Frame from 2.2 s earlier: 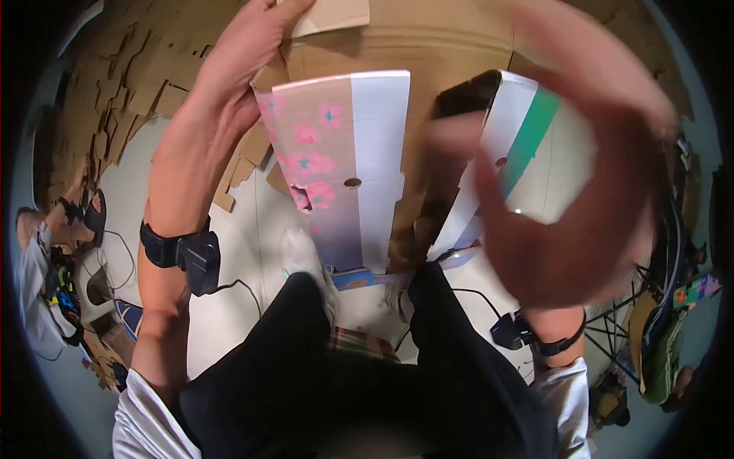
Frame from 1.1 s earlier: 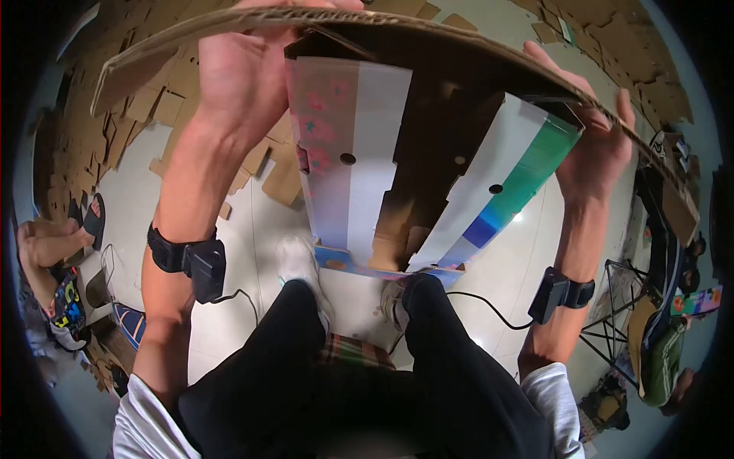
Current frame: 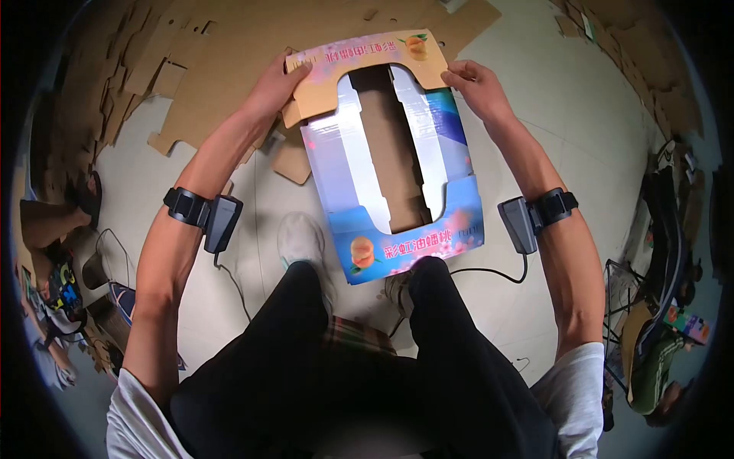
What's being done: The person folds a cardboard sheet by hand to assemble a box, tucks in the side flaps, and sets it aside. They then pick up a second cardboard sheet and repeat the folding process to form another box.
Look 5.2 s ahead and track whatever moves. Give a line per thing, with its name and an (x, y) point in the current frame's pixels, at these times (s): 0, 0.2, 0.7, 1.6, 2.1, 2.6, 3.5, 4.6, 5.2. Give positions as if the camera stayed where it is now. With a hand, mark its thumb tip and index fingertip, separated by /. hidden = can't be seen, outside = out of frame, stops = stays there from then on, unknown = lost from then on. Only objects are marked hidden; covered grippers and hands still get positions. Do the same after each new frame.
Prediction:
colorful peach-print cardboard box: (388, 155) (387, 156) (412, 146) (426, 153) (423, 149) (419, 150) (550, 141) (544, 167) (544, 167)
brown die-cut cardboard sheet: (258, 63) (258, 63) (258, 63) (258, 63) (258, 63) (258, 63) (258, 63) (303, 120) (342, 120)
left hand: (311, 61)/(294, 54) (305, 76)/(290, 84) (361, 71)/(359, 78) (376, 95)/(390, 69) (349, 117)/(361, 78) (343, 154)/(348, 123) (299, 136)/(287, 100) (387, 150)/(388, 160) (269, 210)/(263, 203)
right hand: (440, 72)/(445, 69) (439, 67)/(446, 76) (481, 83)/(477, 93) (478, 106)/(475, 100) (491, 137)/(495, 136) (487, 164)/(470, 169) (539, 203)/(526, 200) (393, 215)/(401, 185) (411, 212)/(413, 180)

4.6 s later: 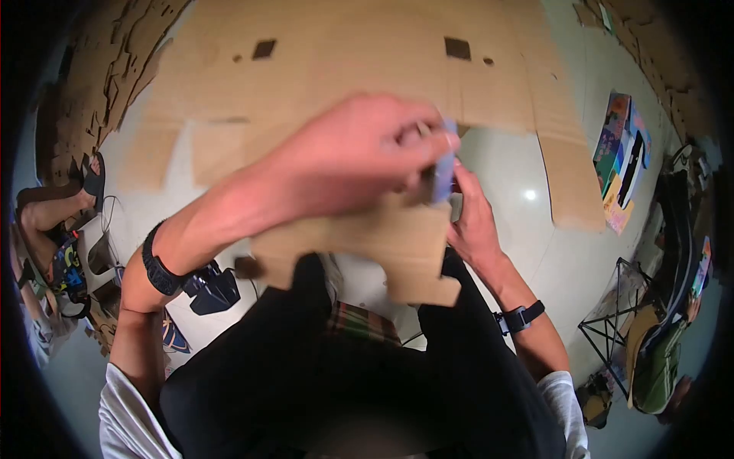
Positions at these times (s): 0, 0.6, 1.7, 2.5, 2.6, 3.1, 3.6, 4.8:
brown die-cut cardboard sheet: (361, 80) (379, 94) (366, 84) (364, 80) (363, 80) (363, 80) (362, 76) (361, 73)
left hand: (449, 135)/(440, 146) (283, 196)/(277, 189) (306, 158)/(321, 142) (311, 150)/(321, 134) (310, 150)/(321, 134) (306, 148)/(319, 134) (309, 140)/(316, 131) (305, 134)/(316, 124)
right hand: (429, 207)/(438, 173) (444, 203)/(449, 168) (494, 179)/(507, 160) (514, 171)/(504, 158) (514, 171)/(503, 159) (512, 165)/(499, 155) (520, 162)/(509, 151) (494, 136)/(492, 133)

